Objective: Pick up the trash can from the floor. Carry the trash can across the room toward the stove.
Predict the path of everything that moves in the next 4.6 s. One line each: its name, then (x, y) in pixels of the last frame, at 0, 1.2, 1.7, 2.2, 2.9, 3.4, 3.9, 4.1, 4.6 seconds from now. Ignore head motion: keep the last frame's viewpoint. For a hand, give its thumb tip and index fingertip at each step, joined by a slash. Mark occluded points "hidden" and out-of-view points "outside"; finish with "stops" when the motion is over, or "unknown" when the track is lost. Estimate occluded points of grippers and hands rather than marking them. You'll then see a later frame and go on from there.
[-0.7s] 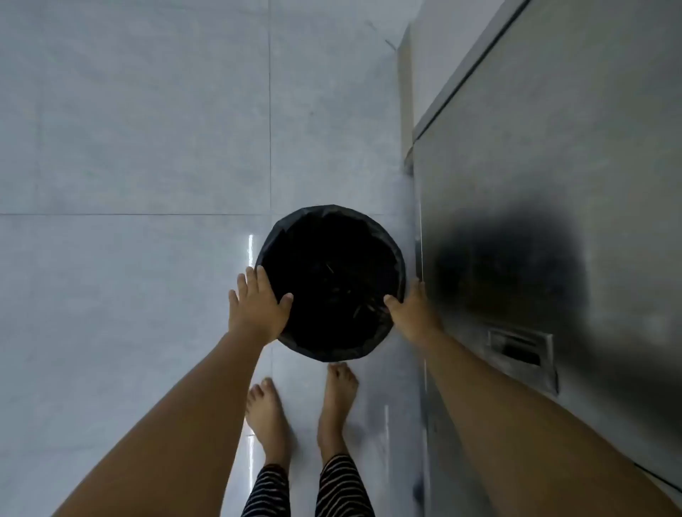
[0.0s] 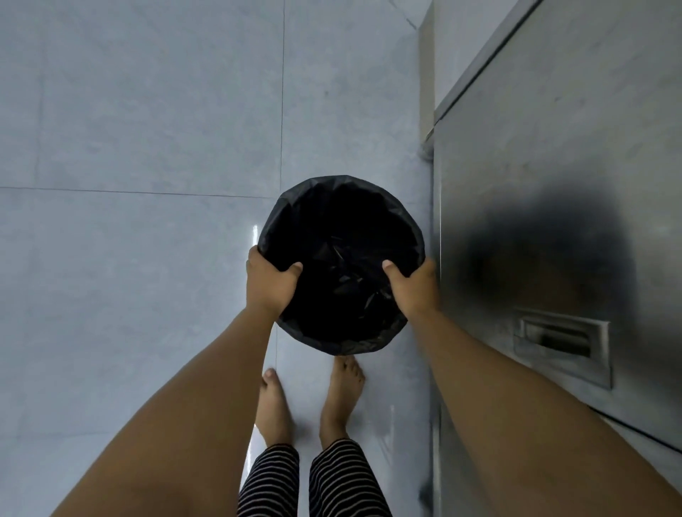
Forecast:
round trash can with black liner: (341, 264) hidden hidden hidden hidden hidden hidden hidden outside

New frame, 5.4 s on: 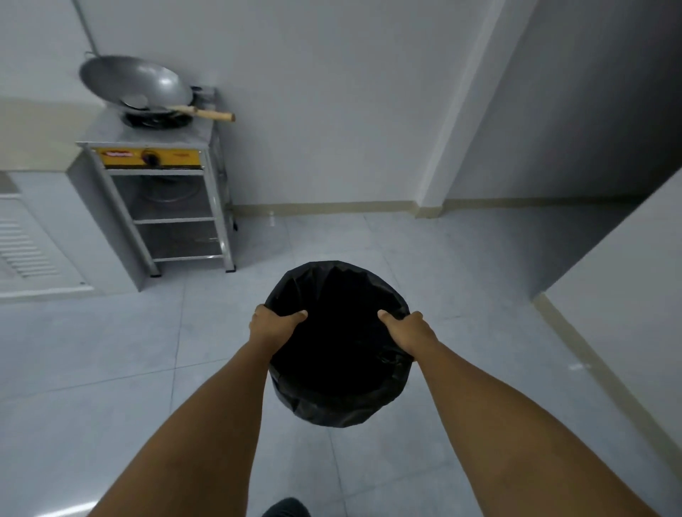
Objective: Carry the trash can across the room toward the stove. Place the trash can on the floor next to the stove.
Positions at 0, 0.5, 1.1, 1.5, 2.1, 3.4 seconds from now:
round trash can with black liner: (338, 342) (302, 263) (289, 204) (283, 183) (272, 206) (272, 222)
left hand: (307, 309)/(271, 311) (274, 242)/(247, 250) (269, 185)/(247, 200) (268, 169)/(250, 186) (258, 199)/(244, 210) (257, 222)/(245, 221)
right hand: (379, 308)/(410, 318) (329, 234)/(356, 244) (311, 184)/(331, 194) (302, 167)/(319, 177) (285, 194)/(299, 200) (288, 223)/(298, 219)

